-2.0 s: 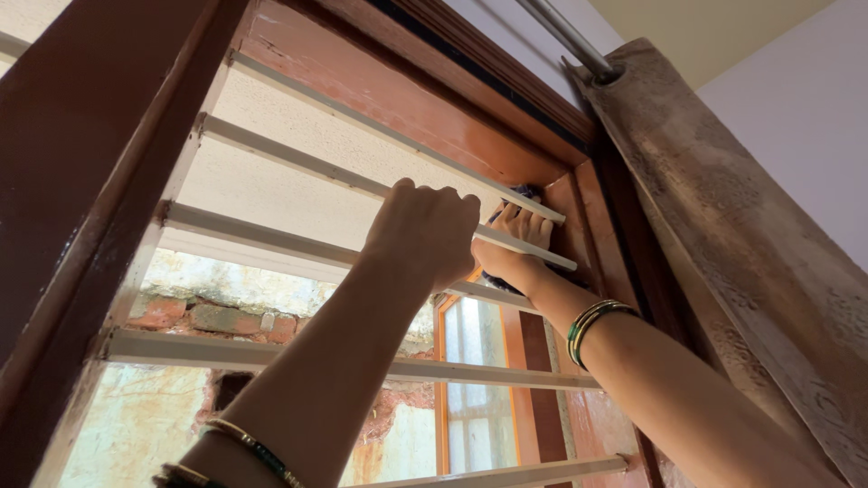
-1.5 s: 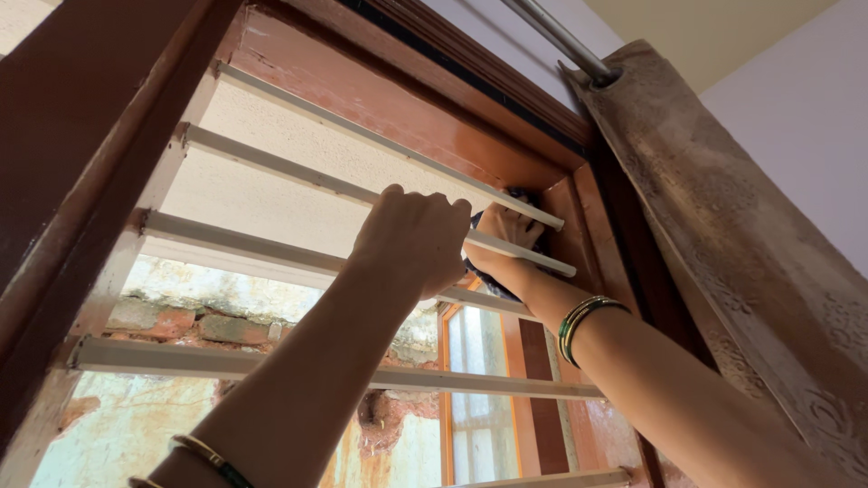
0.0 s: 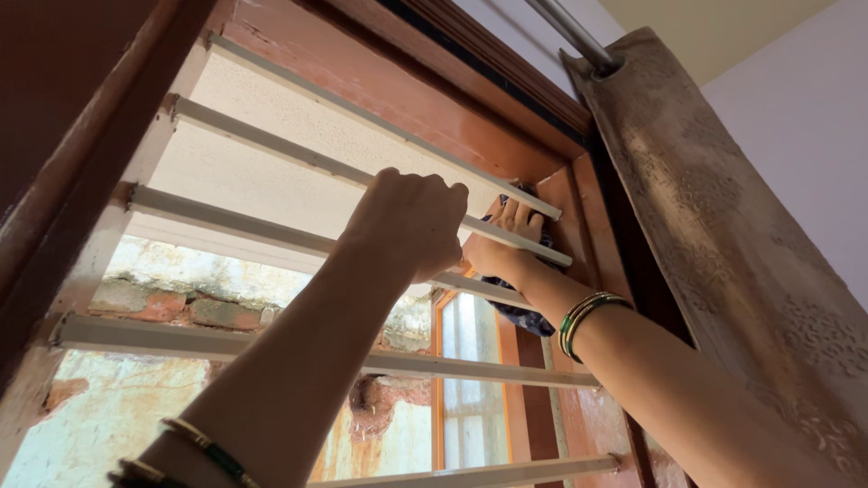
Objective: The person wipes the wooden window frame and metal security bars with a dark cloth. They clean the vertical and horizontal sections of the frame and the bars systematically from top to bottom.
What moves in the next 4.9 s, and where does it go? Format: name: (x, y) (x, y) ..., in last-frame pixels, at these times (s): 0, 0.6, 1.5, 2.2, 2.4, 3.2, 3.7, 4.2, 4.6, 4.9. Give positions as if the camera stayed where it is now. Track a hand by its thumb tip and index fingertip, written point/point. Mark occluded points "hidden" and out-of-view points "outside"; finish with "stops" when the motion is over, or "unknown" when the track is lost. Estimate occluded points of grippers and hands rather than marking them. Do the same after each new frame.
dark checkered cloth: (518, 271) (478, 341) (510, 349) (605, 446) (572, 431) (581, 385) (544, 297) (555, 364) (566, 439) outside
left hand: (447, 245)/(440, 221) (449, 243)/(444, 223) (485, 250)/(477, 204) (501, 349)/(491, 363) (502, 360)/(493, 377) (508, 359)/(498, 378) (512, 356)/(500, 376) (517, 373)/(503, 394) (515, 376)/(503, 390) (525, 378)/(507, 392)
right hand: (478, 236)/(509, 198) (461, 260)/(477, 235) (486, 250)/(462, 247) (582, 390)/(596, 362) (571, 460)/(532, 425) (489, 347)/(506, 317) (514, 351)/(536, 333) (505, 360)/(533, 337) (515, 384)/(533, 362) (528, 446)/(530, 434)

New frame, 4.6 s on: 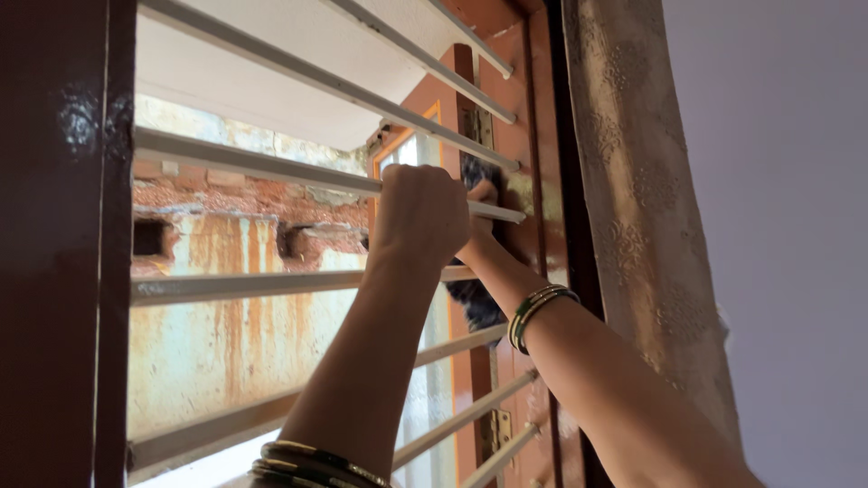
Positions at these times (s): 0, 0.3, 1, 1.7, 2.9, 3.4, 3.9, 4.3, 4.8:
dark checkered cloth: (475, 258) (457, 330) (489, 242) (472, 325) (464, 312) (454, 404) (533, 343) outside outside
left hand: (446, 205)/(435, 217) (454, 207)/(439, 219) (460, 197)/(409, 174) (462, 354)/(444, 366) (457, 342)/(441, 352) (443, 336)/(433, 341) (481, 355)/(447, 369) outside outside
right hand: (438, 218)/(454, 200) (447, 262)/(448, 255) (493, 258)/(492, 251) (392, 372)/(391, 317) (413, 306)/(426, 294) (416, 374)/(422, 373) (598, 334)/(589, 321) (616, 469)/(598, 452) outside

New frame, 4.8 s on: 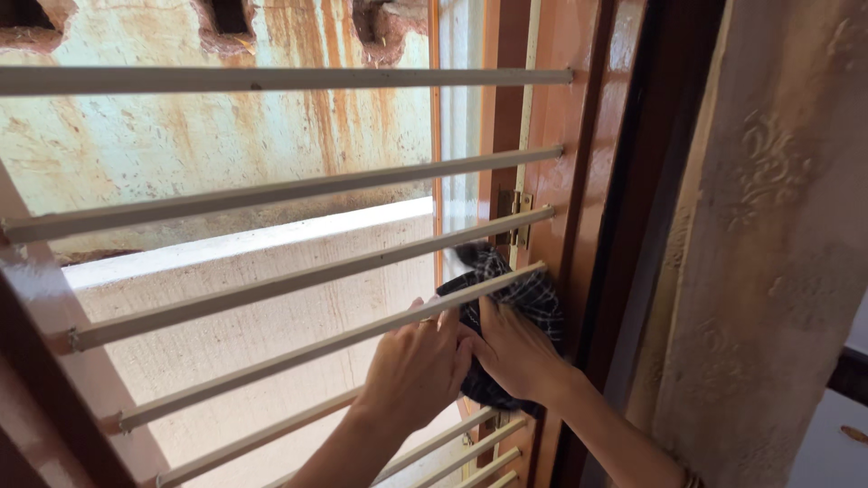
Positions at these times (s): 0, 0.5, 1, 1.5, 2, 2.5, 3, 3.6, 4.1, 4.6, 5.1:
dark checkered cloth: (513, 312) (507, 365) (496, 354) (476, 303) (501, 291) (509, 301) (495, 298) (493, 365) (519, 352) (515, 410) (486, 359)
left hand: (462, 346)/(446, 305) (472, 320)/(461, 260) (475, 291)/(484, 280) (464, 270)/(465, 237) (485, 234)/(500, 216) (493, 274)/(492, 265) (474, 265)/(482, 253) (483, 310)/(476, 326) (516, 355)/(507, 355) (507, 462)/(510, 452) (456, 437)/(453, 373)
right hand: (455, 331)/(485, 287) (469, 319)/(474, 273) (541, 320)/(530, 309) (423, 330)/(462, 284) (469, 364)/(470, 323) (469, 356)/(467, 344) (471, 367)/(463, 339) (478, 398)/(472, 361) (508, 425)/(551, 378) (501, 454)/(530, 425) (458, 404)/(467, 390)

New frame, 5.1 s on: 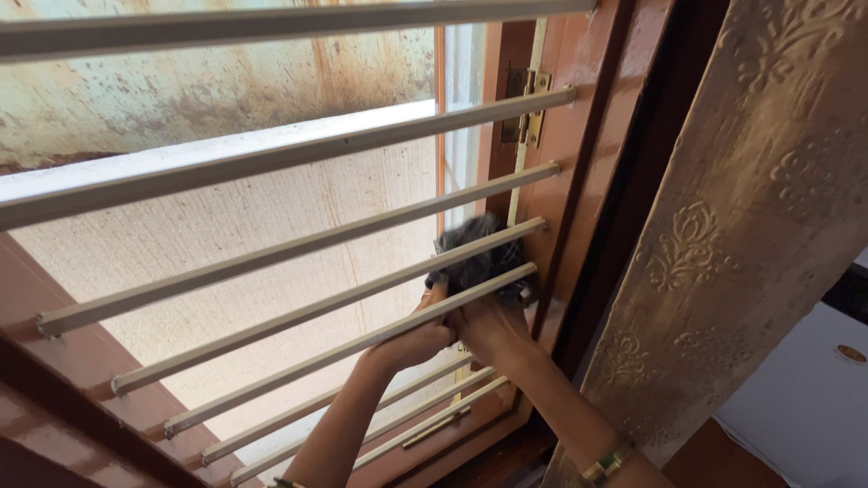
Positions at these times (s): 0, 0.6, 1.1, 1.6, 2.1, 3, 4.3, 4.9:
dark checkered cloth: (481, 260) (487, 263) (480, 241) (497, 287) (448, 327) (520, 451) (475, 368) (481, 382)
left hand: (445, 335)/(446, 274) (455, 261)/(458, 243) (460, 250)/(448, 221) (484, 279)/(472, 255) (426, 246)/(427, 255) (458, 408)/(461, 381) (453, 423)/(449, 404) (455, 422)/(449, 409)
right hand: (448, 303)/(460, 291) (449, 285)/(489, 249) (446, 260)/(466, 245) (433, 290)/(436, 287) (441, 327)/(440, 320) (525, 399)/(528, 392) (442, 371)/(451, 368) (458, 368)/(468, 353)

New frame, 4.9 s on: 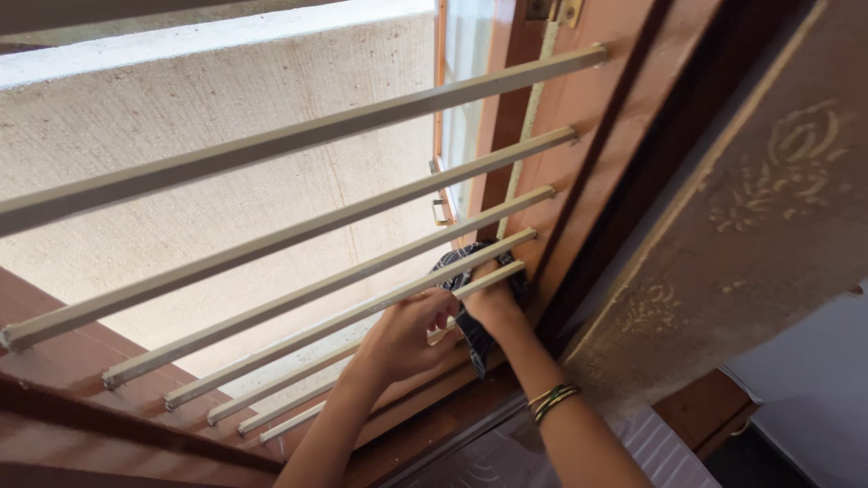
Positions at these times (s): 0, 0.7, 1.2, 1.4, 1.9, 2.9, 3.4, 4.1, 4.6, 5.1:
dark checkered cloth: (481, 291) (558, 391) (488, 333) (485, 302) (479, 289) (474, 278) (483, 302) (486, 294) (503, 328) (643, 298)
left hand: (457, 332)/(451, 320) (458, 327)/(453, 326) (459, 315)/(454, 317) (457, 315)/(451, 316) (444, 318)/(444, 313) (445, 313)/(443, 317) (443, 321)/(450, 313) (445, 320)/(449, 315) (461, 318)/(459, 314) (560, 280)/(546, 246)
right hand: (458, 278)/(469, 263) (563, 366)/(564, 348) (458, 330)/(464, 319) (445, 318)/(447, 305) (432, 293)/(442, 293) (448, 301)/(456, 290) (436, 300)/(446, 299) (466, 315)/(456, 299) (535, 354)/(530, 350) (666, 222)/(653, 222)

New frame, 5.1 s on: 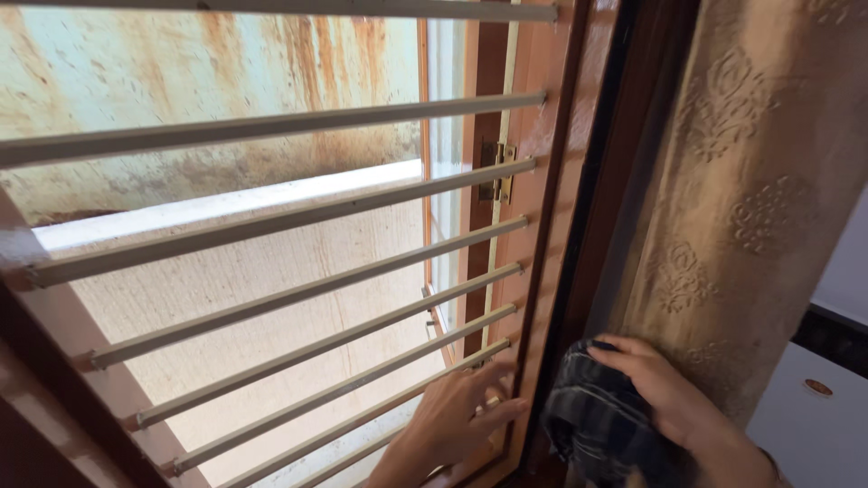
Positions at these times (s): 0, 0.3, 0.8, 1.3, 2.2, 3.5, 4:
dark checkered cloth: (599, 420) (519, 328) outside outside outside outside outside
left hand: (519, 406)/(507, 377) (530, 339)/(516, 290) (562, 27)/outside outside outside outside outside
right hand: (599, 352)/(594, 352) (515, 330)/(554, 258) outside unknown

